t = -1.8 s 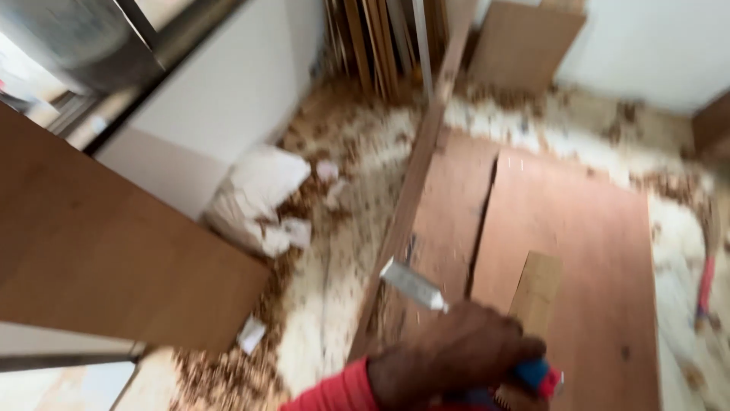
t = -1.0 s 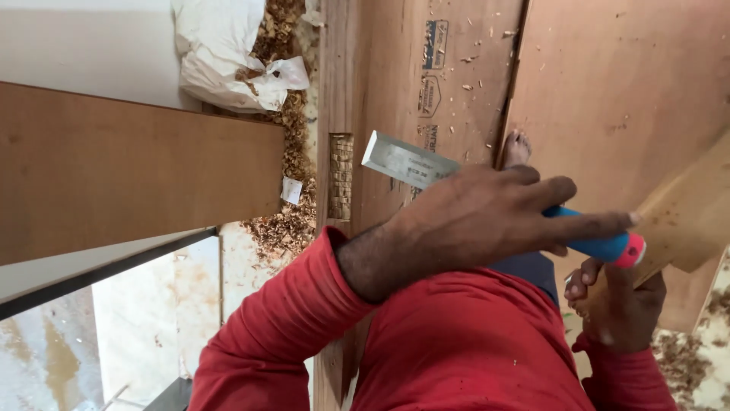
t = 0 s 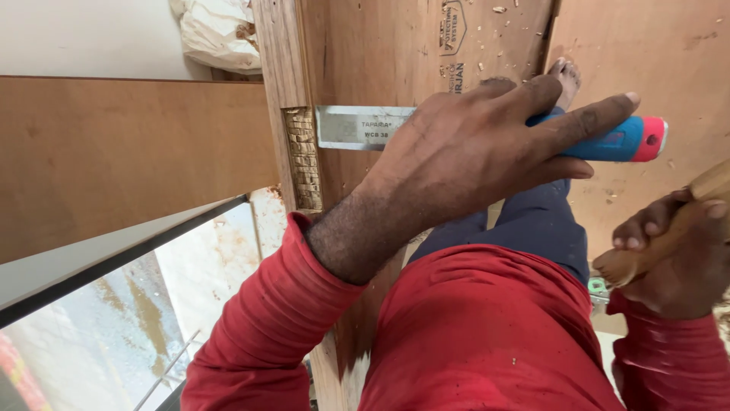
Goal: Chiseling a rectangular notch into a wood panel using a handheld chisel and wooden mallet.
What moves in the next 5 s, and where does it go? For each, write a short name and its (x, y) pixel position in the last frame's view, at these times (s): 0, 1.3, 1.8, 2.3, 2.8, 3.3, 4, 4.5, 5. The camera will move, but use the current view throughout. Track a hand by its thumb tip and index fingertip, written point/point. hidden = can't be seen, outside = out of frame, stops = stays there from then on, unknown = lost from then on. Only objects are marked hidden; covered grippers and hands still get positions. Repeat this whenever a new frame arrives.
chisel with blue and pink handle: (490, 132) (500, 129) (493, 135) (491, 131) (503, 131) (506, 129) (494, 125) (489, 132) (532, 138)
flat wooden mallet: (684, 226) (676, 211) (680, 210) (670, 189) (679, 264) (700, 268) (699, 255) (667, 229) outside
left hand: (584, 181)/(633, 103) (591, 173)/(645, 93) (586, 172)/(629, 92) (579, 171)/(624, 87) (591, 170)/(631, 90) (599, 170)/(628, 93) (602, 172)/(614, 98) (590, 176)/(594, 107) (636, 199)/(627, 147)
right hand: (716, 223)/(676, 219) (685, 204)/(659, 208) (685, 205)/(656, 212) (617, 238)/(605, 242) (636, 274)/(603, 274) (632, 282)/(596, 288) (606, 290)/(582, 289) (591, 293)/(578, 305) (692, 280)/(674, 243)

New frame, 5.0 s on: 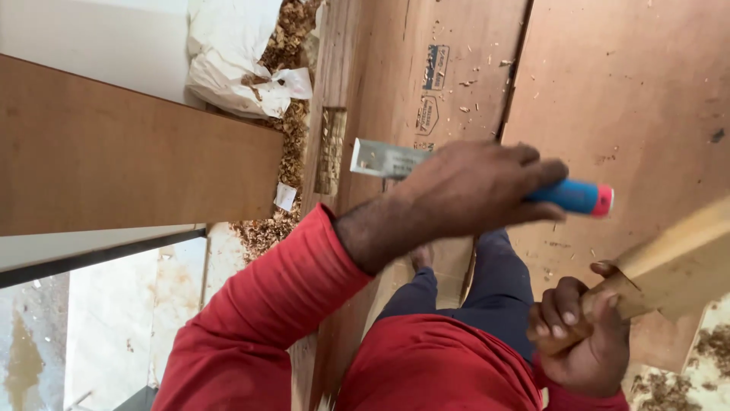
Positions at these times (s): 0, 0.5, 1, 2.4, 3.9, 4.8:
chisel with blue and pink handle: (482, 179) (453, 146) (452, 146) (453, 147) (456, 149) (468, 180)
flat wooden mallet: (662, 274) (637, 244) (633, 246) (618, 252) (599, 227) (634, 249)
left hand: (558, 229)/(550, 190) (528, 172)/(523, 126) (525, 172)/(519, 126) (519, 173)/(515, 126) (529, 178)/(520, 128) (540, 219)/(515, 183)
right hand: (600, 296)/(587, 268) (589, 305)/(554, 279) (583, 303)/(554, 282) (579, 293)/(551, 279) (542, 305)/(525, 301) (570, 302)/(546, 300)

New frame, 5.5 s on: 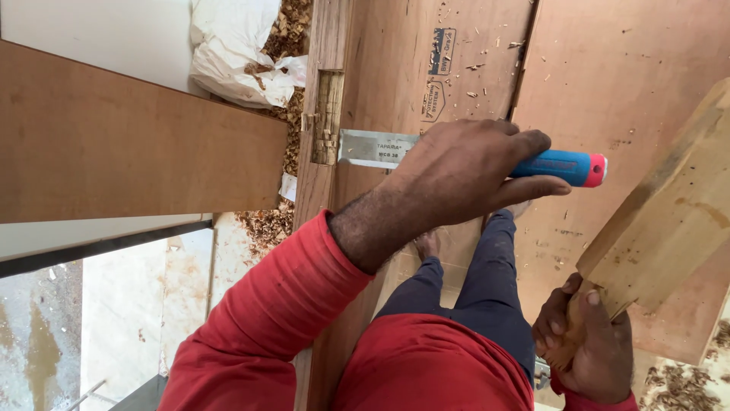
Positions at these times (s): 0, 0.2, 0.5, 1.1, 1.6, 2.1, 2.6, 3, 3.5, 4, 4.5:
chisel with blue and pink handle: (472, 159) (473, 160) (475, 160) (476, 164) (482, 158) (478, 161) (483, 157) (469, 162) (466, 164) (475, 192) (473, 177)
flat wooden mallet: (650, 228) (649, 228) (641, 224) (640, 223) (639, 270) (637, 282) (651, 288) (628, 243) (656, 272) (636, 261) (653, 274)
left hand: (561, 193)/(532, 158) (561, 193)/(531, 157) (563, 195)/(531, 159) (562, 205)/(527, 172) (568, 197)/(538, 158) (567, 197)/(535, 159) (567, 200)/(534, 164) (562, 200)/(535, 165) (554, 202)/(517, 175) (559, 268)/(517, 226) (568, 225)/(529, 195)
right hand: (597, 290)/(568, 289) (596, 290)/(568, 289) (587, 291)/(564, 290) (586, 291)/(563, 289) (589, 311)/(560, 300) (563, 318)/(542, 311) (562, 320)/(542, 312) (558, 313)/(540, 312) (554, 320)/(543, 316) (574, 314)/(549, 316) (592, 321)/(559, 317)

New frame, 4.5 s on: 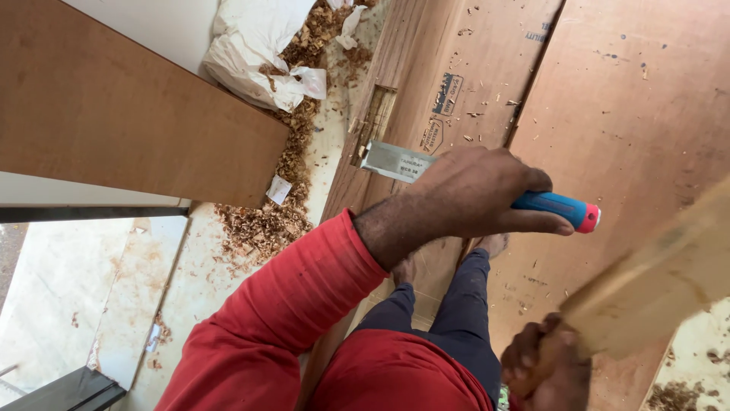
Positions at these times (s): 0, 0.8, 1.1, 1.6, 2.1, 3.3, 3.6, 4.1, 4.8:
chisel with blue and pink handle: (480, 186) (472, 184) (480, 165) (484, 158) (485, 157) (477, 149) (479, 166) (487, 158) (474, 147)
flat wooden mallet: (633, 291) (612, 267) (637, 282) (646, 272) (633, 278) (608, 257) (613, 252) (613, 261) (575, 248)
left hand: (566, 238)/(529, 208) (543, 250)/(508, 211) (562, 223)/(530, 190) (569, 211)/(537, 180) (572, 207)/(531, 179) (561, 201)/(523, 173) (563, 223)/(526, 194) (574, 208)/(536, 182) (560, 202)/(519, 174)
right hand: (574, 331)/(544, 326) (560, 323)/(530, 325) (582, 331)/(547, 329) (589, 322)/(555, 317) (554, 317)/(521, 314) (544, 301)/(515, 303) (554, 298)/(521, 298) (573, 309)/(537, 307) (542, 301)/(517, 308)

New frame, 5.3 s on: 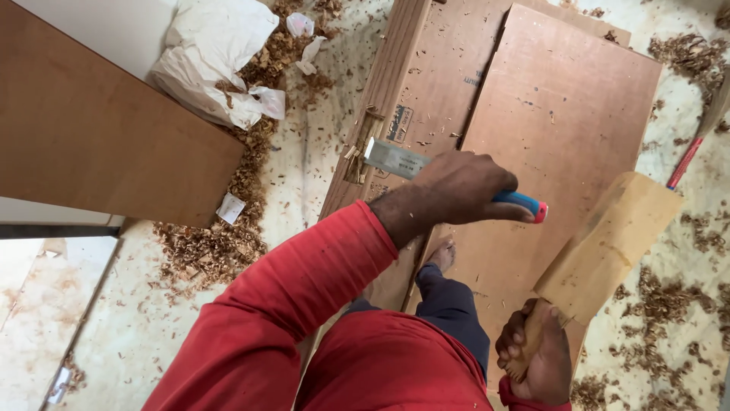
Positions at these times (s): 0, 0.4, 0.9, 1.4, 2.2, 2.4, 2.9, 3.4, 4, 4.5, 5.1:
chisel with blue and pink handle: (456, 182) (455, 176) (459, 176) (450, 171) (442, 188) (441, 189) (435, 199) (389, 60) (360, 64) (263, 239) (239, 238)
flat wooden mallet: (593, 265) (607, 263) (563, 255) (544, 253) (581, 268) (556, 264) (535, 259) (615, 259) (682, 166) (636, 109) (556, 114)
left hand: (531, 225)/(493, 206) (531, 216)/(490, 200) (539, 215)/(499, 200) (524, 207)/(482, 193) (518, 225)/(478, 209) (520, 226)/(482, 207) (518, 258)/(468, 228) (448, 90)/(406, 72) (390, 49)/(375, 61) (272, 212)/(262, 225) (230, 216)/(246, 213)
right hand: (555, 307)/(525, 311) (541, 310)/(512, 311) (544, 309)/(514, 310) (526, 303)/(501, 309) (524, 316)/(503, 319) (525, 312)/(504, 316) (513, 300)/(493, 306) (568, 290)/(545, 295) (632, 211)/(612, 223) (594, 176)/(588, 182) (583, 144)/(569, 154)

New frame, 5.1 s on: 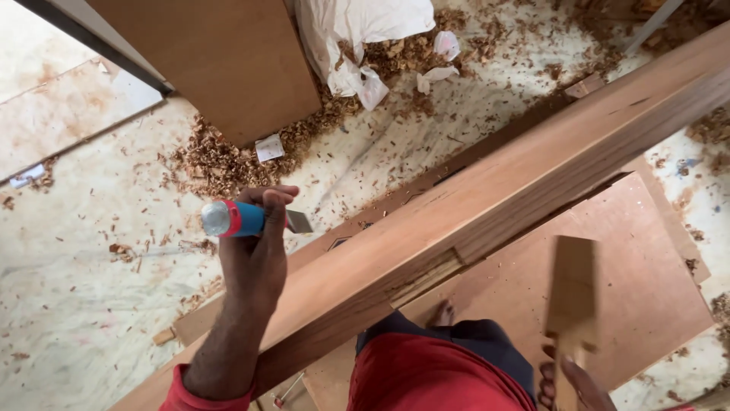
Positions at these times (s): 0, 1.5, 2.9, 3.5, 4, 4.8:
chisel with blue and pink handle: (260, 219) (364, 215) (486, 223) (544, 293) (522, 272) (526, 274)
flat wooden mallet: (570, 314) hidden (571, 275) stops
left hand: (270, 198)/(282, 202) (395, 195)/(378, 193) (455, 245)/(457, 209) (447, 206)/(418, 216) (485, 243)/(434, 188) (478, 244)/(434, 189)

